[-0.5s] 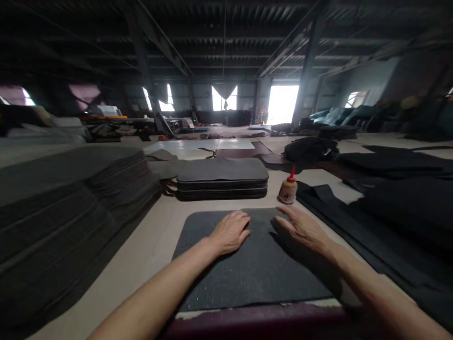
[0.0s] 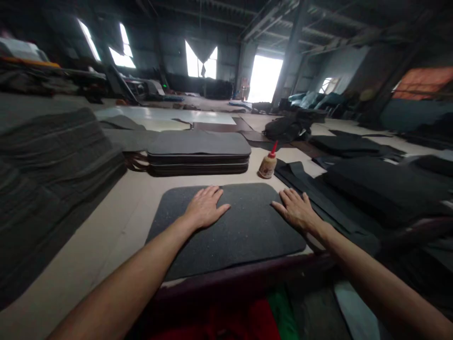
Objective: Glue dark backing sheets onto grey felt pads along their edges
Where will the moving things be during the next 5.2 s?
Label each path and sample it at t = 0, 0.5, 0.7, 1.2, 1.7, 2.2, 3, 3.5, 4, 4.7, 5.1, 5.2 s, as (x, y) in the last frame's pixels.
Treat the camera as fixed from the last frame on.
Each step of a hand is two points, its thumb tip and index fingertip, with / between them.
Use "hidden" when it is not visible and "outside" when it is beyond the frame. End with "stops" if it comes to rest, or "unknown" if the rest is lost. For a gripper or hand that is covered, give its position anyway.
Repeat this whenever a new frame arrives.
grey felt pad with dark backing: (230, 225) (230, 225) (230, 225) (230, 225) (230, 225) (230, 225) (230, 225) (230, 225) (230, 225) (230, 225) (229, 225) (231, 211)
left hand: (228, 207)/(223, 192) (228, 207)/(219, 196) (228, 208)/(222, 196) (228, 208)/(226, 198) (229, 210)/(227, 198) (229, 209)/(224, 191) (218, 208)/(207, 189) (135, 230)/(128, 214) (201, 333)/(186, 253) (150, 314)/(165, 273) (104, 284)/(152, 249) (107, 242)/(149, 222)
right hand: (274, 204)/(279, 194) (235, 187)/(232, 181) (225, 189)/(221, 186) (222, 188)/(222, 190) (222, 185)/(221, 187) (228, 197)/(220, 189) (243, 199)/(248, 186) (290, 216)/(285, 208) (254, 266)/(249, 230) (284, 271)/(262, 257) (302, 217)/(286, 215) (299, 198)/(285, 197)

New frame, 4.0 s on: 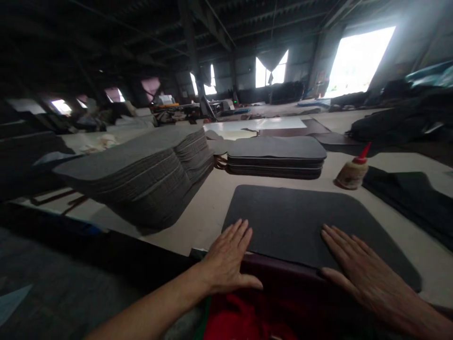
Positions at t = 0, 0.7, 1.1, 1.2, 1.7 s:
grey felt pad with dark backing: (308, 225) (308, 225) (296, 218) (300, 206) (290, 80)
left hand: (266, 292)/(253, 232) (228, 263)/(240, 238) (212, 225)/(237, 215) (216, 202)/(236, 197) (221, 87)/(223, 81)
right hand: (321, 272)/(318, 234) (368, 296)/(334, 263) (408, 237)/(378, 228) (403, 210)/(376, 205) (374, 54)/(365, 51)

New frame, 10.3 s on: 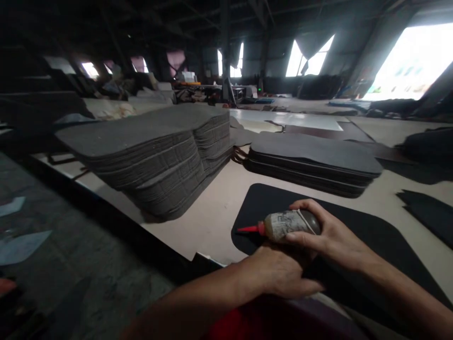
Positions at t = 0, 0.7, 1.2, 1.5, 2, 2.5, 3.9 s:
glue bottle with red nozzle: (287, 225) (279, 225) (275, 202) (272, 219) (274, 195) (278, 177) outside
left hand: (329, 290)/(326, 249) (328, 289)/(324, 251) (332, 291)/(320, 252) (331, 290)/(325, 246) (333, 291)/(319, 252) (333, 292)/(320, 251) (319, 280)/(317, 249)
right hand: (287, 234)/(289, 211) (277, 233)/(278, 217) (274, 209)/(273, 197) (275, 227)/(272, 210) (272, 201)/(274, 191) (280, 180)/(282, 172) outside

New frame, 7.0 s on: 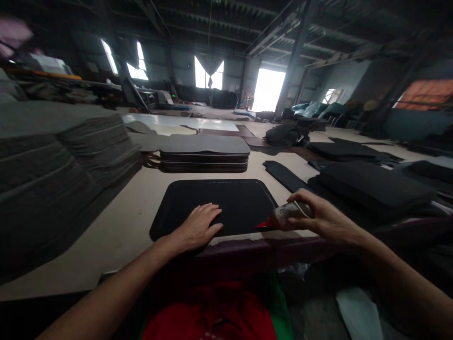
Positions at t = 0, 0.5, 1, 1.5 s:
glue bottle with red nozzle: (289, 216) (234, 208) (190, 209) (229, 203)
left hand: (220, 224)/(221, 210) (148, 219)/(159, 213) (146, 226)/(161, 216) (145, 226)/(161, 215)
right hand: (287, 220)/(288, 206) (235, 214)/(235, 200) (192, 216)/(191, 201) (227, 209)/(225, 197)

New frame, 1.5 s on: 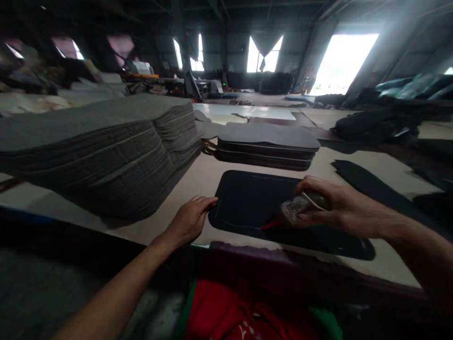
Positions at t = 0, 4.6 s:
glue bottle with red nozzle: (301, 209) (324, 162)
long dark fabric strip: (382, 192) (368, 182)
right hand: (299, 217)/(295, 200) (369, 195)/(366, 196)

